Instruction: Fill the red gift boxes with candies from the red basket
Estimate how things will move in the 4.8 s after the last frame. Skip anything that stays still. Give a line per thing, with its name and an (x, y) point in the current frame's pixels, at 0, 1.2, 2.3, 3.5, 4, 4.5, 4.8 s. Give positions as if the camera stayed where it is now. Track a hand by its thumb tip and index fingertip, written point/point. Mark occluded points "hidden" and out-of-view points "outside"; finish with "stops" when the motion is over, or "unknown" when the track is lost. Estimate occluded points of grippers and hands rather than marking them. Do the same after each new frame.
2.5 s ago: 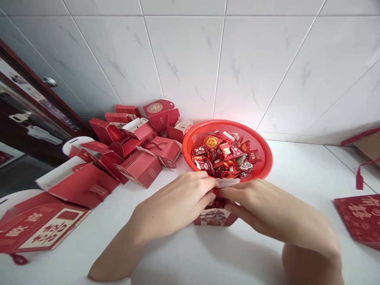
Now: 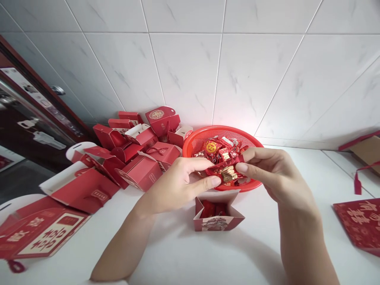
red gift bag with wedding couple picture: (217, 215) (217, 215) (224, 222) (221, 222) (222, 221) (226, 225) (226, 224)
handful of red and gold wrapped candies: (226, 168) (223, 168) (225, 218) hidden hidden hidden hidden
left hand: (223, 177)/(212, 189) (218, 170)/(207, 183) (210, 234)/(210, 225) (210, 230)/(207, 221) (211, 227)/(211, 219) (218, 229)/(213, 220) (226, 228)/(216, 220)
right hand: (235, 164)/(238, 172) (233, 169)/(235, 170) (241, 213)/(253, 241) (234, 229)/(233, 247) (234, 221)/(231, 235) (240, 220)/(240, 237) (246, 219)/(243, 238)

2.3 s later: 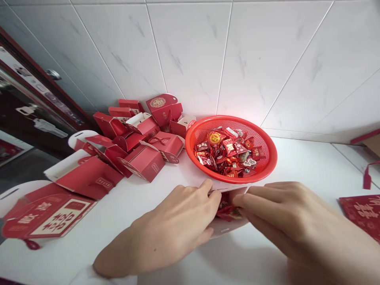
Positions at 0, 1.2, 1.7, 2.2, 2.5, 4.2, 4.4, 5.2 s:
red gift bag with wedding couple picture: (228, 212) (224, 212) (226, 211) (229, 215) (230, 214) (224, 220) (223, 219) (221, 209)
left hand: (213, 223)/(213, 214) (213, 219)/(210, 210) (214, 217)/(214, 208) (221, 218)/(216, 210) (230, 218)/(219, 210) (218, 224)/(215, 218) (216, 222)/(214, 216) (216, 208)/(221, 201)
right hand: (247, 204)/(259, 233) (237, 219)/(236, 236) (238, 211)/(234, 225) (243, 211)/(243, 227) (250, 210)/(247, 228) (238, 230)/(237, 248) (239, 222)/(242, 245) (225, 237)/(225, 225)

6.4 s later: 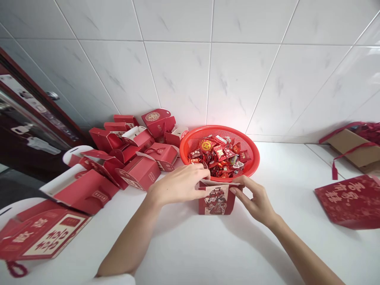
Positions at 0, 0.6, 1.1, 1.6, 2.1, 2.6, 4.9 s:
red gift bag with wedding couple picture: (217, 198) (216, 197) (218, 212) (218, 214) (221, 213) (225, 211) (332, 201)
left hand: (208, 187)/(204, 188) (209, 186)/(205, 185) (214, 192)/(201, 190) (215, 190)/(218, 184) (215, 191)/(211, 188) (213, 183)/(217, 186) unknown
right hand: (233, 187)/(230, 188) (231, 186)/(230, 189) (234, 185)/(239, 193) (231, 185)/(230, 185) (234, 190)/(235, 188) (238, 186)/(236, 180) (292, 192)/(292, 189)

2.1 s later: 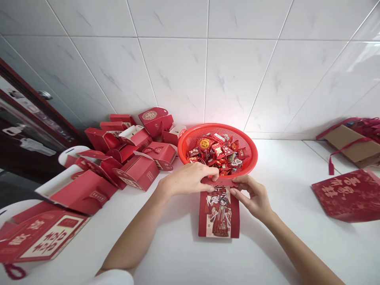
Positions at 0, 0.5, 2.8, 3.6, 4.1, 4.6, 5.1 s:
red gift bag with wedding couple picture: (219, 211) (222, 208) (327, 193) stops
red double-happiness gift box with cord handles: (34, 232) (34, 232) (34, 232) (180, 218) (226, 214) (228, 224) (210, 214)
left hand: (213, 188)/(209, 186) (211, 181)/(216, 183) unknown
right hand: (232, 188)/(233, 185) (236, 183)/(234, 178) (289, 188)/(290, 185) (282, 189)/(281, 187) (256, 200)/(251, 201) (238, 199)/(237, 207) (224, 220)/(214, 218)

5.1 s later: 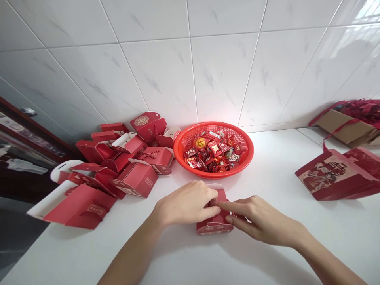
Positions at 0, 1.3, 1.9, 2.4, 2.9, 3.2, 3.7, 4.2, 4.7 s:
red double-happiness gift box with cord handles: (214, 212) (209, 203) (202, 210) (198, 210) (201, 211) (198, 212) (196, 209) stops
left hand: (214, 209)/(203, 214) (179, 200)/(192, 201) (202, 226)/(197, 198) (199, 230)/(189, 199) (203, 219)/(204, 195) (205, 199)/(205, 195) (204, 158)/(206, 154) (209, 163)/(211, 162) (206, 158)/(211, 157)
right hand: (227, 216)/(217, 216) (243, 200)/(240, 201) (233, 205)/(230, 204) (229, 205)/(227, 205) (232, 178)/(232, 180) (226, 157)/(226, 159) (221, 171)/(218, 162) (219, 156)/(221, 159) (219, 153)/(219, 154)

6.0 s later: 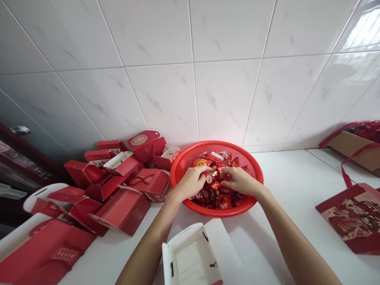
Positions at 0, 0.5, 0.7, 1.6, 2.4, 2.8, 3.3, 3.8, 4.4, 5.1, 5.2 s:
red candy with round emblem: (208, 178) (212, 170) (206, 168) (199, 164) (200, 163) (200, 163) (200, 160) (204, 158) (196, 153) stops
red candy with white label: hidden hidden hidden hidden hidden (212, 190) (226, 167) (223, 166) (203, 160) stops
left hand: (203, 175)/(215, 170) (208, 167)/(210, 159) (205, 158)/(211, 162) (202, 162)/(198, 157) (202, 163)/(200, 158) (203, 164)/(200, 158) (200, 165)/(196, 167) (201, 166)/(203, 162) (199, 159)/(195, 156) stops
right hand: (224, 183)/(222, 183) (215, 175)/(214, 176) (218, 173)/(212, 168) (212, 199)/(209, 208) (213, 188)/(204, 183) (215, 191)/(209, 195) (227, 168)/(232, 167) (224, 166)/(237, 165) (226, 160)/(227, 160) (223, 159)/(222, 154) (222, 157)/(223, 155)

